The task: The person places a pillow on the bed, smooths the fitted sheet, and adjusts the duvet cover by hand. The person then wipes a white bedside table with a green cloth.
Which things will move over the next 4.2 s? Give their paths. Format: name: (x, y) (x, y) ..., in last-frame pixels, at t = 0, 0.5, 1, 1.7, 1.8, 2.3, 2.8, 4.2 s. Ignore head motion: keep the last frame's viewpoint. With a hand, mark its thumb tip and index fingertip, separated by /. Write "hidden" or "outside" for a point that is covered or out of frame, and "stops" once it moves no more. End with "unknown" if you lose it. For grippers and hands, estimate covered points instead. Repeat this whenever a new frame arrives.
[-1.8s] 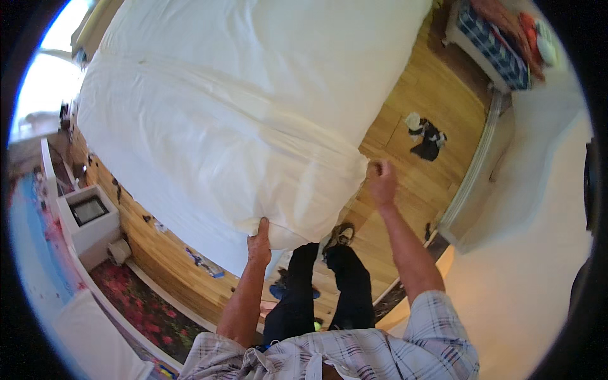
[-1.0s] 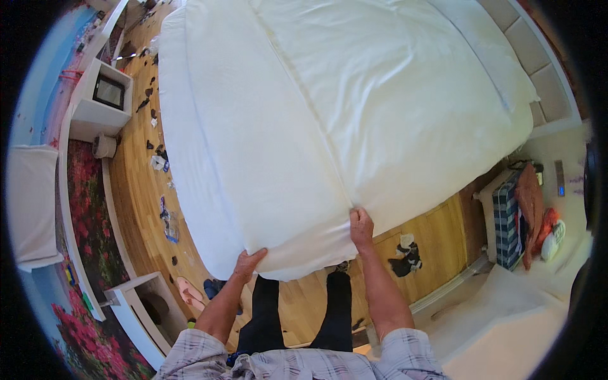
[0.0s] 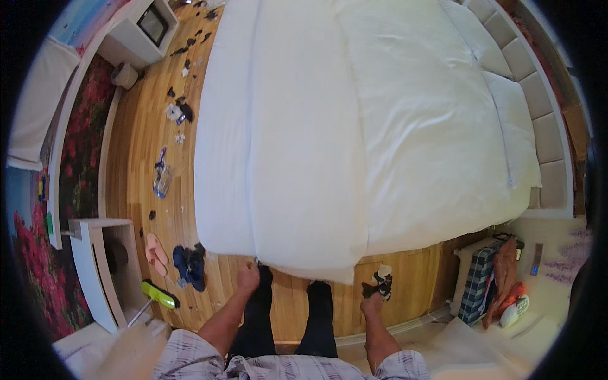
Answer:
white duvet: (371, 128) (369, 135) (364, 131) (355, 17) stops
left hand: (255, 267)/(251, 264) (261, 204)/(262, 207) (258, 214)/(256, 216) (253, 289)/(250, 285) (240, 292)/(238, 288) (164, 316)/(163, 316) (135, 282)/(137, 287) (216, 76)/(219, 80)
right hand: (365, 293)/(372, 291) (348, 201)/(353, 202) (349, 222)/(355, 225) (338, 251)/(347, 238) (298, 245)/(306, 227) (249, 229)/(258, 207) (237, 228)/(248, 226) (235, 27)/(240, 14)

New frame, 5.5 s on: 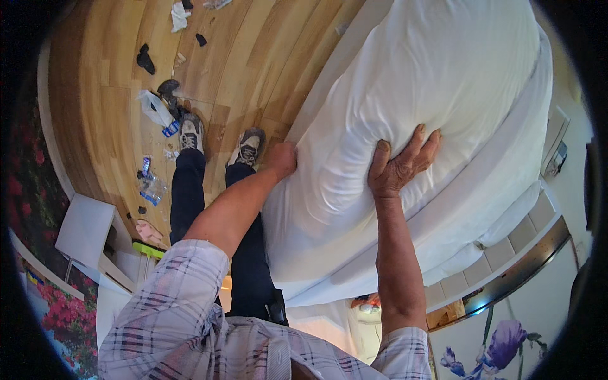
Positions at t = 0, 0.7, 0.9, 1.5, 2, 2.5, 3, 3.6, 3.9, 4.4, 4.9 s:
left hand: (291, 154)/(289, 152) (343, 131)/(346, 114) (334, 149)/(336, 130) (298, 165)/(294, 145) (305, 234)/(289, 215) (266, 277)/(256, 265) (191, 254)/(188, 248) (216, 199)/(215, 187) (317, 161)/(315, 146) (428, 27)/(418, 19) outside
right hand: (383, 140)/(424, 126) (381, 136)/(419, 123) (381, 139)/(418, 125) (381, 134)/(418, 122) (377, 135)/(420, 124) (265, 255)/(269, 252) (247, 297)/(252, 294) (349, 137)/(391, 108) (396, 55)/(451, 26) unknown

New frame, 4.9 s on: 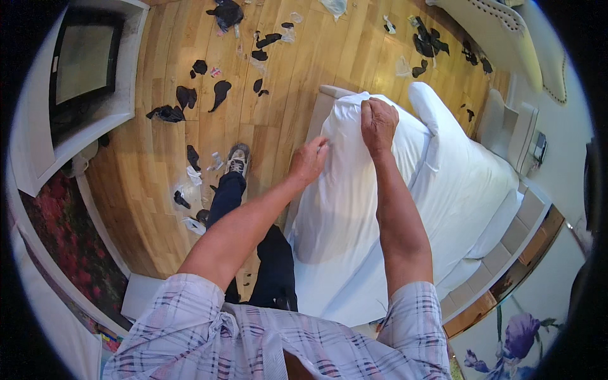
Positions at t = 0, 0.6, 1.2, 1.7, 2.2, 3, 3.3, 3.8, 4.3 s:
left hand: (328, 148)/(326, 139) (339, 118)/(338, 115) (337, 128)/(339, 121) (342, 117)/(340, 113) (327, 141)/(319, 129) (325, 223)/(343, 214) (322, 273)/(336, 274) (316, 304)/(322, 310) (314, 303)/(322, 308)
right hand: (363, 104)/(364, 102) (364, 103)/(366, 101) (363, 105)/(367, 102) (360, 120)/(372, 106) (337, 173)/(362, 157) (294, 261)/(303, 266) (311, 281)/(311, 282) (299, 305)/(295, 302) (297, 307)/(294, 303)

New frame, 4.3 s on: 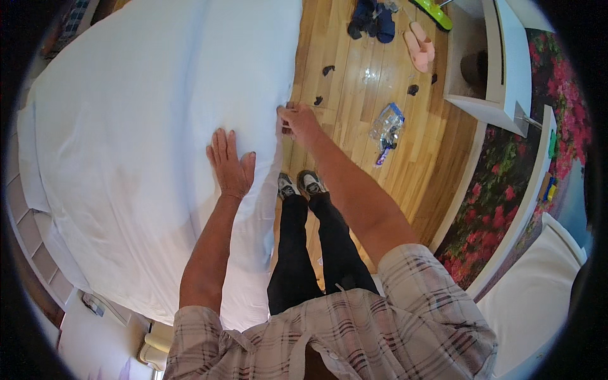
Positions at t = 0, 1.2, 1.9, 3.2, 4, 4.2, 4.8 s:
white duvet: (109, 152) (109, 152) (109, 152) (109, 152) (143, 186) (149, 206) (152, 271)
left hand: (250, 153)/(230, 132) (247, 44)/(230, 25) (258, 48)/(238, 29) (188, 203)/(172, 214) (181, 199)/(170, 213) (187, 204)/(172, 210) (232, 310)/(230, 315)
right hand: (279, 107)/(284, 107) (291, 17)/(288, 25) (288, 5)/outside (166, 143)/(146, 142) (162, 193)/(144, 197) (172, 189)/(157, 194) (197, 248)/(181, 255)

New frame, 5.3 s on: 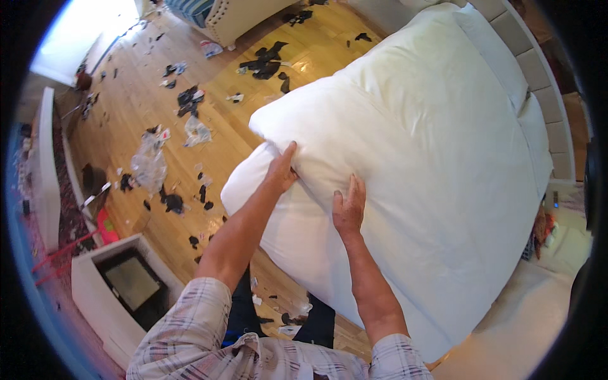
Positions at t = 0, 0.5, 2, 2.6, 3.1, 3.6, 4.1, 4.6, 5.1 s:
white duvet: (418, 157) (410, 141) (402, 120) (400, 145) (405, 140) (414, 160) (424, 176) stops
left hand: (292, 143)/(294, 146) (264, 128)/(269, 130) (255, 128)/(257, 133) (302, 94)/(307, 111) (288, 74)/(287, 80) (288, 78)/(285, 81) (292, 92)/(293, 80) (297, 139)/(306, 120) (245, 147)/(260, 130)
right hand: (338, 195)/(353, 177) (335, 194)/(353, 178) (354, 169)/(376, 168) (346, 134)/(368, 128) (342, 122)/(365, 120) (347, 98)/(369, 93) (331, 118)/(356, 113) (312, 180)/(333, 174) (241, 287)/(247, 287)

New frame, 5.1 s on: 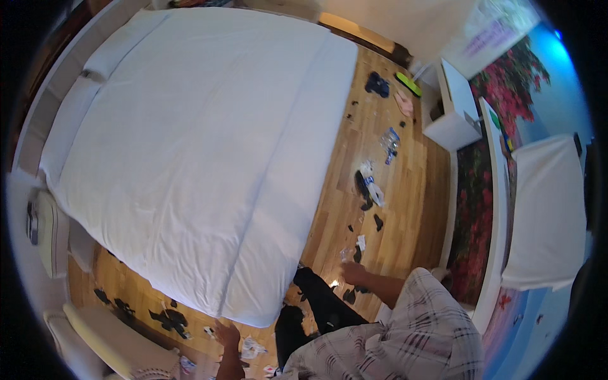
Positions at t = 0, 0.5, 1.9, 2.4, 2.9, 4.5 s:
white duvet: (181, 147) (181, 147) (181, 147) (181, 147) (245, 65) (222, 99)
left hand: (231, 324)/(215, 319) (262, 327)/(259, 332) (272, 86)/(258, 87) (268, 100)/(254, 98) (270, 100)/(257, 96) (316, 100)/(301, 102)
right hand: (341, 277)/(340, 270) (367, 313)/(370, 311) (300, 76)/(294, 64) (314, 48)/(310, 41) (328, 41)/(328, 46) (333, 44)/(332, 43)

